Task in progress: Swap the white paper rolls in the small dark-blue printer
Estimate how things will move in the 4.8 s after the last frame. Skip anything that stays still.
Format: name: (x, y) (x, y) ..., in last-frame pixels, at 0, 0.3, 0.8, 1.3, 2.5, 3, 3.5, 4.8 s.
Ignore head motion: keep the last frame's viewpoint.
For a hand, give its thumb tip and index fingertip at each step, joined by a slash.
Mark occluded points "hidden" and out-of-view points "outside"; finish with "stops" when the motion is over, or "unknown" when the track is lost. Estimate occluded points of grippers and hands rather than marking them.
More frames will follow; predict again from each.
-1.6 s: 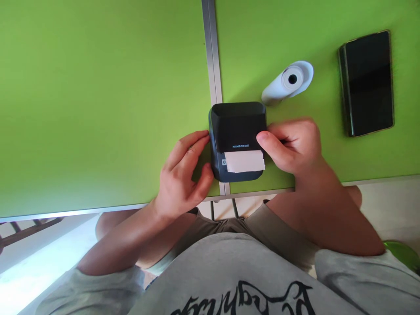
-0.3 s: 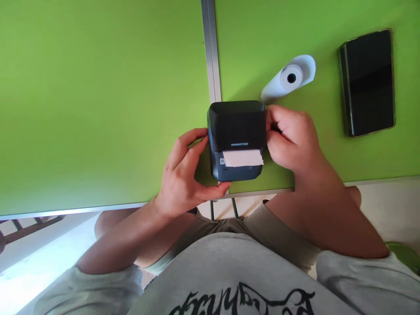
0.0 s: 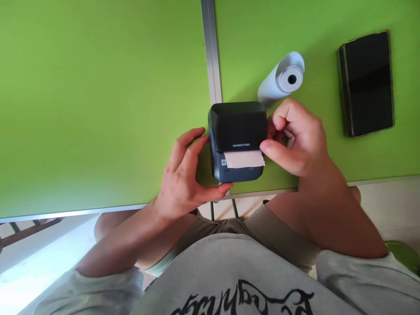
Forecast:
thin white paper roll with wide black core: hidden hidden (238, 132) (237, 134) (359, 68) (333, 60) stops
thick white paper roll with narrow core: (282, 82) (282, 82) (282, 82) (282, 82) (282, 82) (282, 82) (282, 82) (287, 95)
left hand: (233, 185)/(214, 138) (235, 185)/(214, 135) (236, 190)/(215, 130) (233, 186)/(219, 133) (232, 201)/(215, 129) (232, 200)/(216, 130) (231, 199)/(217, 130) (231, 196)/(216, 130)
right hand: (259, 145)/(279, 136) (251, 151)/(279, 139) (259, 107)/(289, 129) (238, 136)/(236, 135) (325, 65)/(346, 74) (303, 82)/(328, 46) unknown

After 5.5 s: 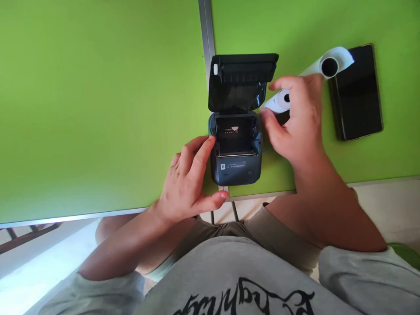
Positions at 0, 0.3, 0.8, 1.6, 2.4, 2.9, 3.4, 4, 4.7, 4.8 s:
thick white paper roll with narrow core: (278, 102) (275, 103) (292, 88) (236, 133) (235, 143) (237, 145) (237, 144) hidden hidden hidden
left hand: (230, 199)/(216, 136) (229, 199)/(214, 135) (230, 199)/(215, 136) (231, 194)/(215, 136) (225, 170)/(211, 122) (238, 173)/(213, 120) (240, 176)/(212, 120) (239, 177)/(213, 120) (230, 168)/(218, 117) (229, 168)/(224, 121)
right hand: (265, 115)/(267, 92) (264, 120)/(262, 92) (276, 105)/(304, 52) (243, 135)/(243, 145) (239, 164)/(247, 171) (270, 125)/(272, 112) unknown

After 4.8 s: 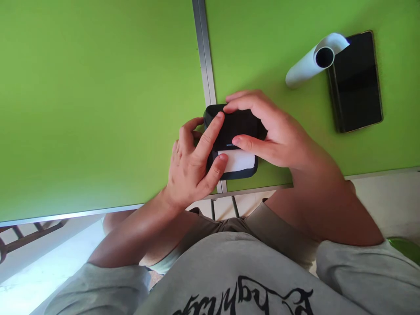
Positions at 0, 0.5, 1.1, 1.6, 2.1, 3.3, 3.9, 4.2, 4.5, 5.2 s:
left hand: (226, 162)/(220, 114) (229, 166)/(208, 112) (240, 182)/(203, 123) (237, 180)/(209, 119) (235, 181)/(203, 123) (230, 183)/(199, 127) (231, 185)/(199, 127) (234, 195)/(201, 122) (235, 194)/(199, 108) (237, 192)/(208, 113)
right hand: (232, 140)/(221, 115) (233, 139)/(225, 112) (238, 132)/(231, 108) (231, 154)/(229, 102) (236, 147)/(234, 100) (249, 147)/(235, 85) (235, 155)/(235, 93) (239, 149)/(240, 97) (248, 132)/(250, 91) (241, 113)/(250, 120)

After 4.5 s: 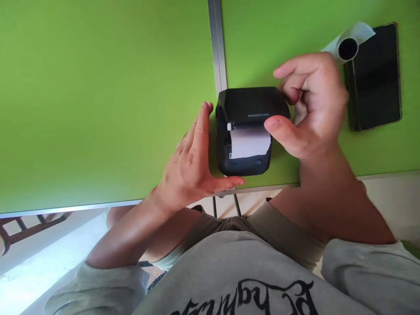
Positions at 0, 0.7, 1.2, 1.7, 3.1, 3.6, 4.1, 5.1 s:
thin white paper roll with wide black core: (341, 50) (341, 50) (341, 50) (341, 50) (341, 50) (341, 50) (327, 59) (321, 69)
thick white paper roll with narrow core: (249, 138) (249, 138) (244, 129) (257, 120) (293, 96) stops
left hand: (246, 190)/(213, 99) (248, 189)/(220, 105) stops
right hand: (266, 125)/(268, 82) (256, 106)/(264, 114) (243, 130)/(238, 121) (259, 128)/(261, 102) (273, 104)/(280, 86) (366, 60)/(370, 47) (321, 80)/(355, 24) (306, 86)/(327, 46)

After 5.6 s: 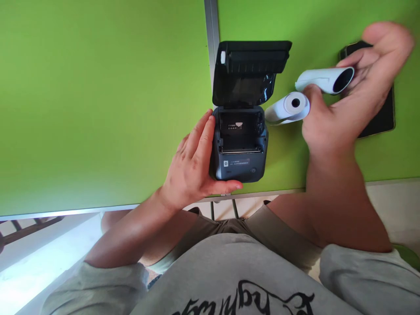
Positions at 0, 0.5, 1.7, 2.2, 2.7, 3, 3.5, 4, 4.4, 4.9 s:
thin white paper roll with wide black core: (324, 81) (304, 88) (356, 89) (377, 129) (281, 138) (294, 117) (264, 136) (249, 136) (242, 130) (235, 155)
left hand: (240, 196)/(218, 115) (241, 196)/(219, 114) (241, 194)/(218, 117) (241, 194)/(220, 116) (242, 196)/(218, 115) (240, 195)/(217, 116) (241, 196)/(219, 116) (242, 195)/(219, 117) (242, 196)/(221, 117) (230, 173)/(228, 143)
right hand: (303, 96)/(355, 33) (295, 101)/(302, 73) (381, 59)/(380, 53) unknown

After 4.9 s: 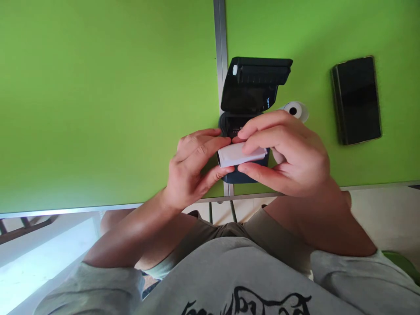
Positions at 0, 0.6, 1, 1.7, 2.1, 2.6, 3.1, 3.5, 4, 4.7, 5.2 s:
thin white paper roll with wide black core: (241, 154) (250, 127) (245, 131) (245, 141) (246, 142) (246, 142) hidden hidden hidden hidden hidden
left hand: (236, 171)/(234, 144) (222, 160)/(219, 170) (222, 162)/(223, 170) (236, 178)/(244, 146) (238, 184)/(249, 158) (236, 185)/(247, 166) (235, 186)/(245, 166) (231, 170)/(247, 141) (231, 167)/(243, 144) (223, 153)/(221, 130) (218, 139)/(219, 115)
right hand: (237, 162)/(242, 159) (255, 133)/(251, 138) (250, 133)/(246, 140) (253, 149)/(259, 161) (272, 130)/(273, 137) (273, 127)/(298, 54) unknown

